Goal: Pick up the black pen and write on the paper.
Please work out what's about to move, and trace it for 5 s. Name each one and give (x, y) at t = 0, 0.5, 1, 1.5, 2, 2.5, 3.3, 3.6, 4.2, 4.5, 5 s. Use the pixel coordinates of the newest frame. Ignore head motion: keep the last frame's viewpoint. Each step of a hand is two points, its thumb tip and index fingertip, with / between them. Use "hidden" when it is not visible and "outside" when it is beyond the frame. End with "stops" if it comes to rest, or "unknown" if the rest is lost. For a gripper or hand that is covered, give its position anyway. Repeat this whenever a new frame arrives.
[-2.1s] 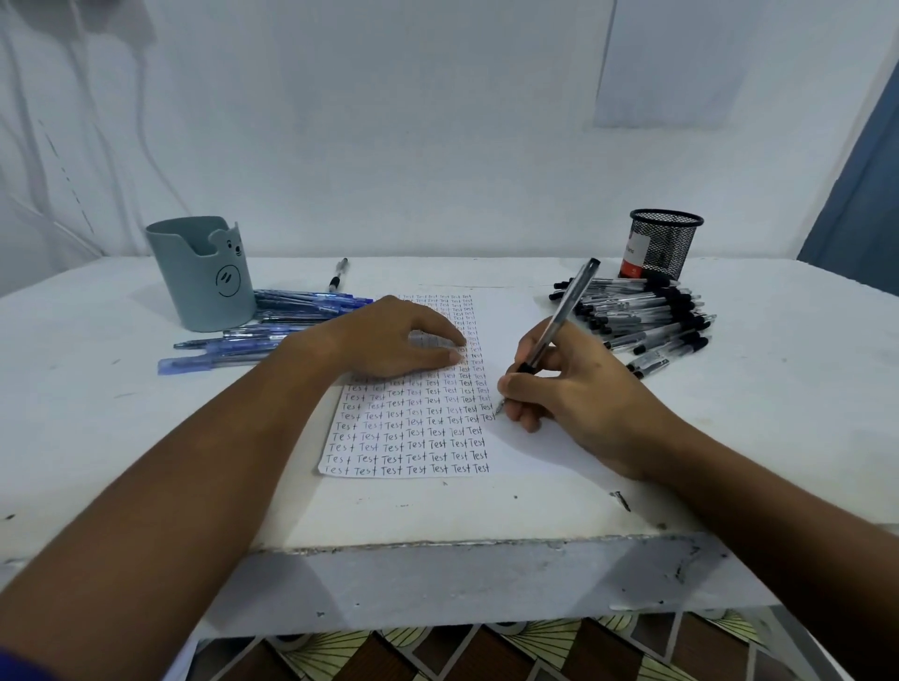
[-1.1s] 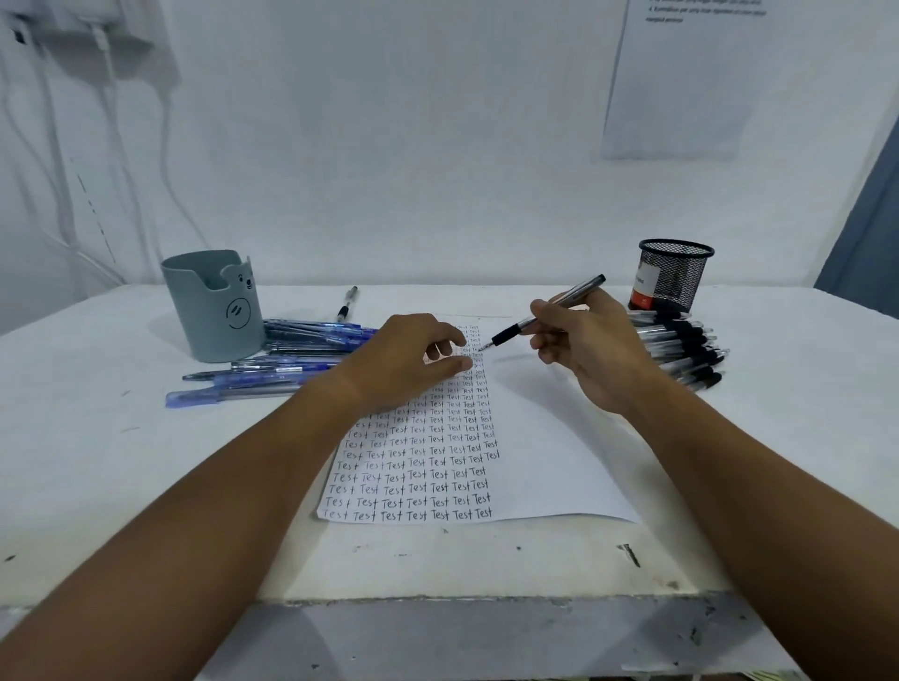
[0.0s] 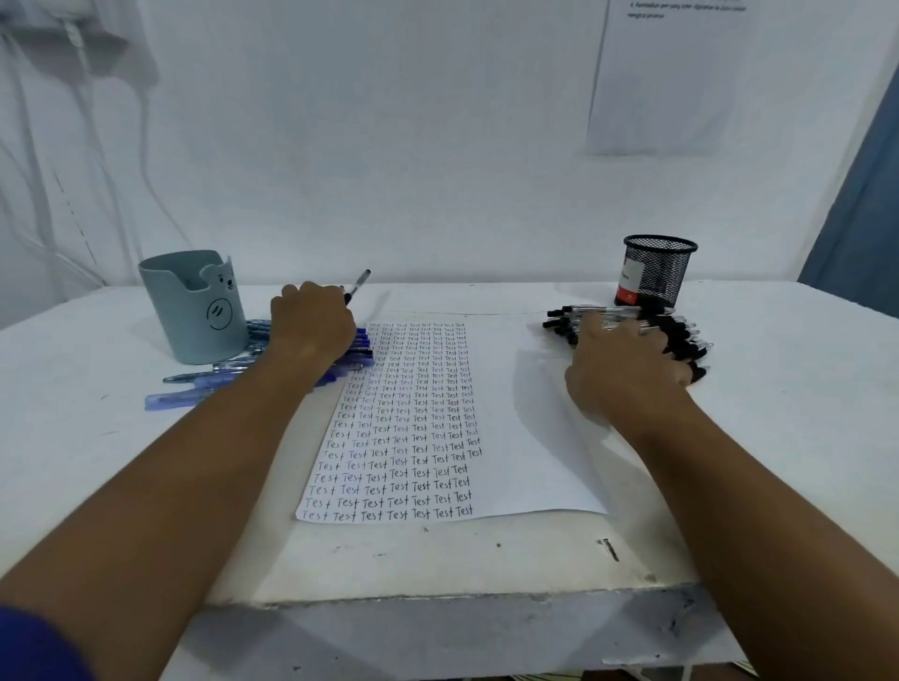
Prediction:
black pen with clear barrel: hidden hidden (593, 383) (563, 373) (546, 321) (577, 321) (560, 313) (522, 350) (529, 380) stops
left hand: (334, 303)/(327, 316) (328, 303)/(314, 311) (344, 299)/(325, 306) (361, 298)/(345, 309) (417, 331)/(416, 336) (432, 345)/(438, 345) (452, 372)/(452, 367) (460, 382)/(463, 368) stops
right hand: (591, 373)/(596, 323) (564, 369)/(569, 328) (565, 374)/(546, 370) (535, 354)/(502, 345) (539, 309)/(512, 274) (563, 292)/(551, 247) (559, 270)/(555, 299) (486, 376)/(501, 350) (484, 439)/(503, 407) stops

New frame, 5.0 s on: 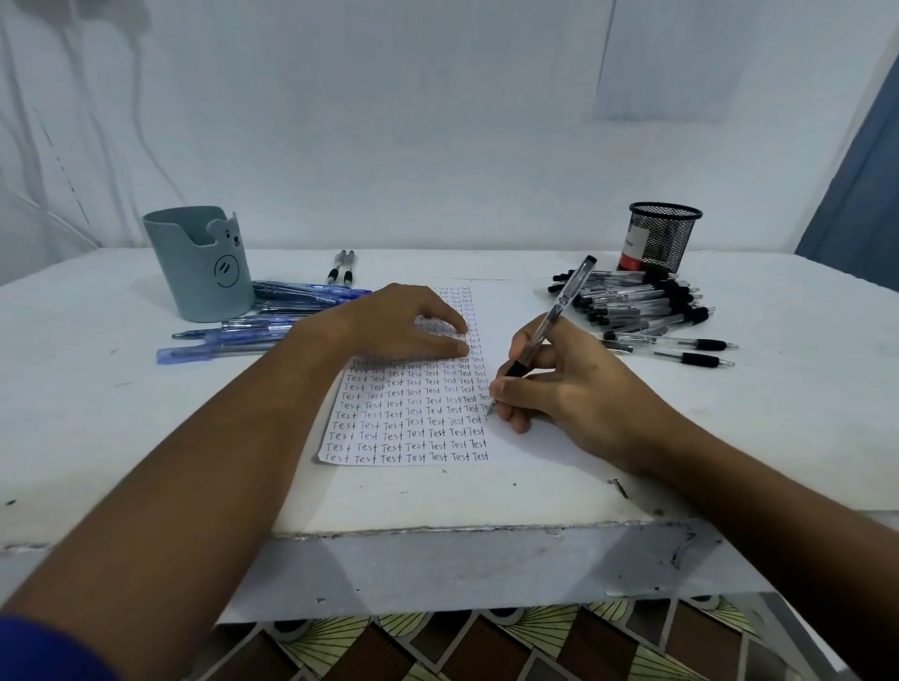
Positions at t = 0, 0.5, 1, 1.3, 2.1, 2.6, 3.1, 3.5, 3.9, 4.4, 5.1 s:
black pen with clear barrel: (542, 333) (546, 334) (555, 332) (551, 332) (542, 265) (535, 276) (530, 274) (469, 251) (352, 248) (338, 262) (348, 258)
black pen with clear barrel: (666, 355) (666, 355) (666, 355) (666, 355) (666, 355) (666, 355) (666, 355) (666, 355) (657, 349) (606, 335) (574, 337)
left hand: (470, 345)/(470, 328) (470, 345)/(470, 329) (469, 344)/(469, 329) (469, 344)/(471, 328) (432, 302)/(439, 302) (459, 315)/(455, 304) (478, 309)/(471, 310) (445, 272)/(435, 291) (337, 259)/(323, 280) (321, 265)/(303, 271) (341, 269)/(314, 265)
right hand: (498, 388)/(519, 358) (501, 391)/(524, 362) (504, 387)/(527, 356) (502, 385)/(524, 358) (526, 255)/(518, 283) (555, 244)/(546, 263) (542, 242)/(539, 265) (545, 270)/(565, 284) (595, 337)/(587, 334) (557, 326)/(532, 332) (531, 340)/(508, 329)

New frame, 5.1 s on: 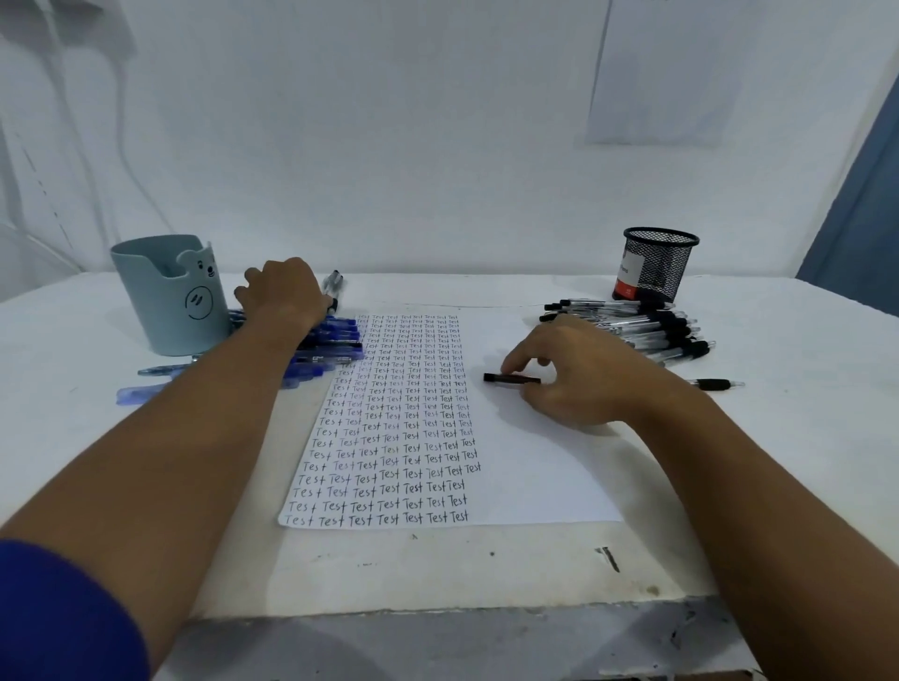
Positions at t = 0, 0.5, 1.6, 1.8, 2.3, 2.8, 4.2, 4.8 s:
black pen with clear barrel: (559, 383) (535, 346) (570, 341) (542, 324) (520, 403) (525, 410) (529, 410) (534, 409)
left hand: (322, 298)/(293, 295) (374, 287)/(371, 295) (445, 375)/(449, 366) (451, 384)/(454, 368) (457, 404)/(464, 377) stops
right hand: (518, 378)/(493, 365) (507, 332)/(489, 317) (560, 296)/(564, 272) (545, 266)/(533, 299) (483, 422)/(502, 403) (484, 448)/(509, 416) (490, 452)/(509, 415) (493, 448)/(515, 414)

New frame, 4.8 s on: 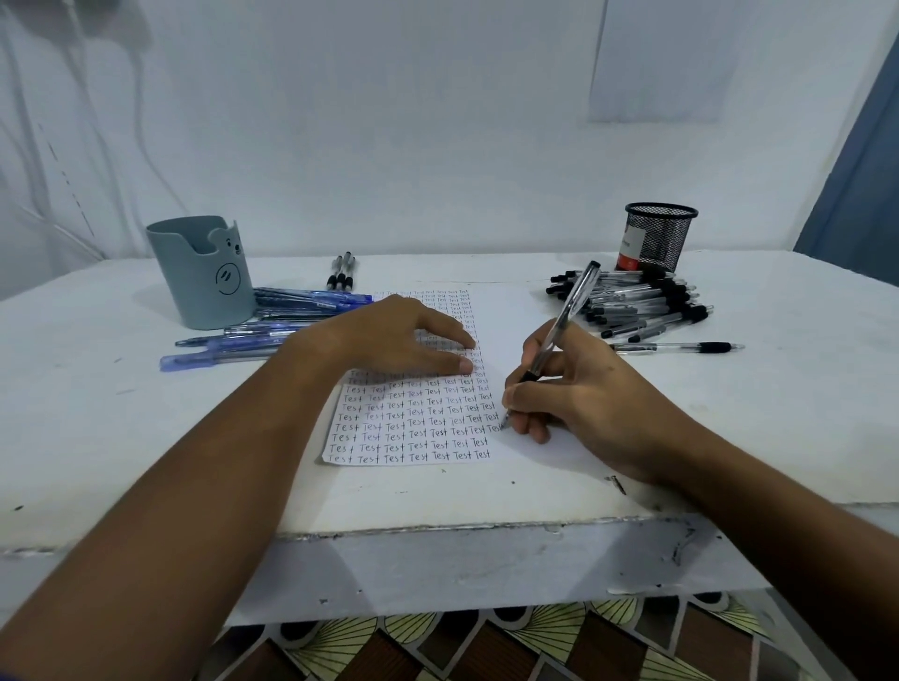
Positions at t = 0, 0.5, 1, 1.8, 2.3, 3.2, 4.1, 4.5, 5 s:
black pen with clear barrel: (552, 341) (553, 313) (551, 272) (530, 281) (457, 259) (327, 267) (333, 265) (331, 267) (328, 271)
black pen with clear barrel: (674, 347) (674, 347) (674, 347) (674, 347) (674, 347) (620, 335) (566, 335) (557, 323) (581, 295)
left hand: (473, 363)/(480, 342) (460, 337)/(464, 327) (462, 319)/(458, 319) (477, 319)/(474, 324) (427, 284)/(422, 294) (315, 273)/(297, 279) (318, 285)/(302, 276) (358, 253)/(335, 262) (436, 298)/(432, 293)
right hand: (511, 396)/(530, 364) (511, 344)/(528, 332) (547, 268)/(564, 261) (542, 259)/(555, 268) (560, 280)/(570, 276) (575, 331)/(542, 325) (530, 332)/(514, 327) (519, 313)/(507, 304) (565, 265)/(544, 214)

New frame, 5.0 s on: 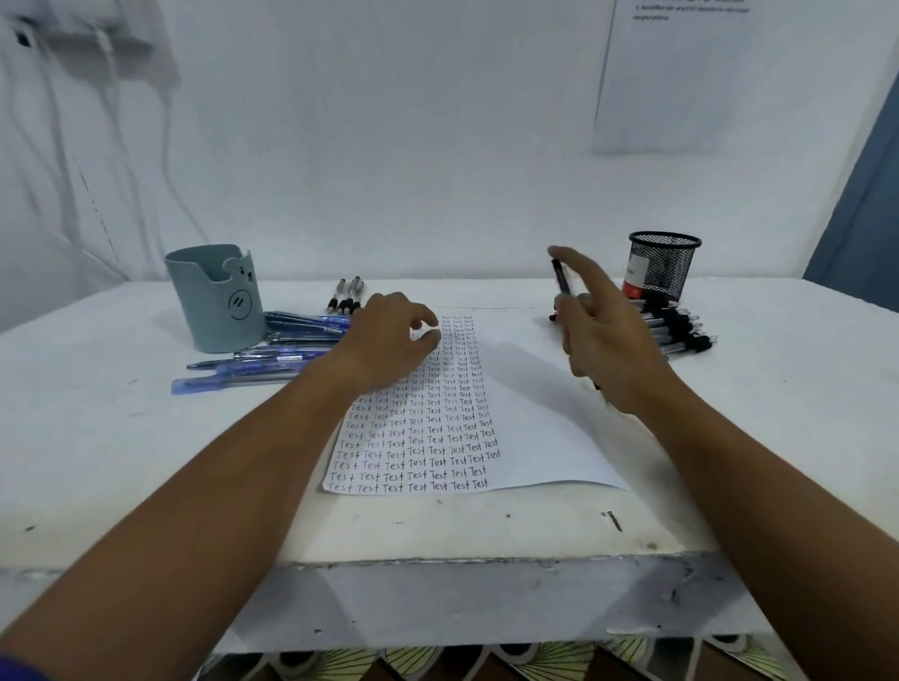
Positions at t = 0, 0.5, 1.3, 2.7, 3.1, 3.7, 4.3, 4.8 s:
black pen with clear barrel: (579, 329) (589, 336) (557, 328) (543, 387) (547, 381) stops
left hand: (440, 326)/(436, 321) (470, 357)/(472, 345) (480, 388)/(490, 362) (483, 398)/(494, 368) stops
right hand: (566, 298)/(545, 248) (580, 302)/(568, 260) (555, 290)/(564, 308) (502, 441)/(519, 411) (505, 432)/(526, 406) stops

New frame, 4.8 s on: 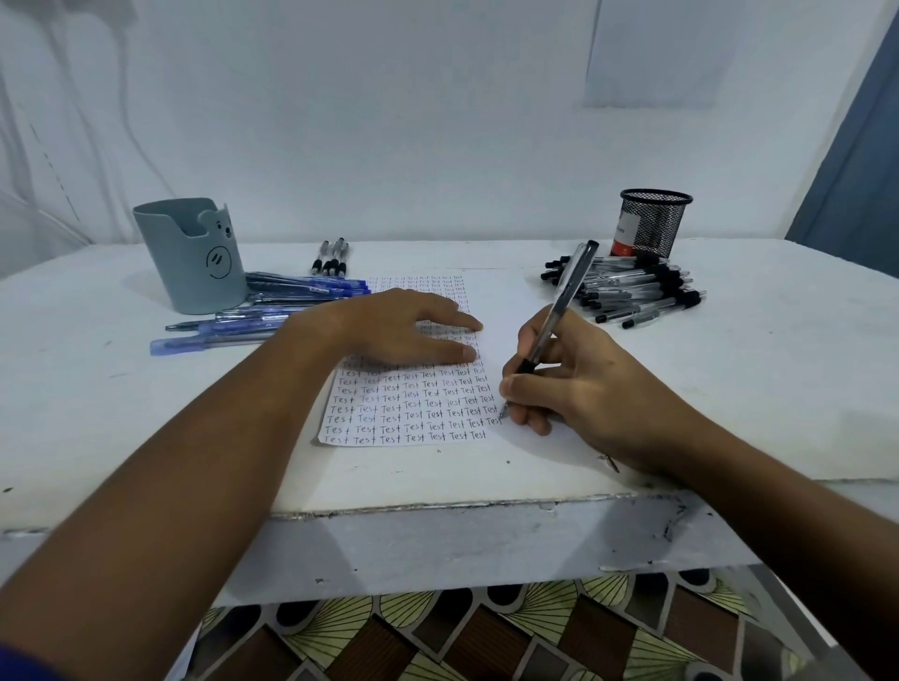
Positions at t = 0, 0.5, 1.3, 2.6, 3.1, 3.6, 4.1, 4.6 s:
black pen with clear barrel: (549, 329) (560, 236) (528, 265) (325, 239) (331, 249) stops
black pen with clear barrel: hidden hidden hidden (633, 302) (617, 301) (601, 302) (554, 268) (580, 267)
left hand: (477, 351)/(485, 323) (429, 292)/(433, 290) (473, 303)/(467, 302) (312, 253)/(303, 267) (313, 261)/(301, 264) (322, 261)/(308, 264) (412, 262)/(407, 263) (440, 297)/(446, 293)
right hand: (506, 384)/(525, 355) (552, 226)/(539, 255) (540, 242)/(559, 244) (611, 299)/(590, 287) (592, 300)/(566, 296) (566, 299)/(551, 297) (533, 249)/(516, 242) (569, 224)/(568, 179)

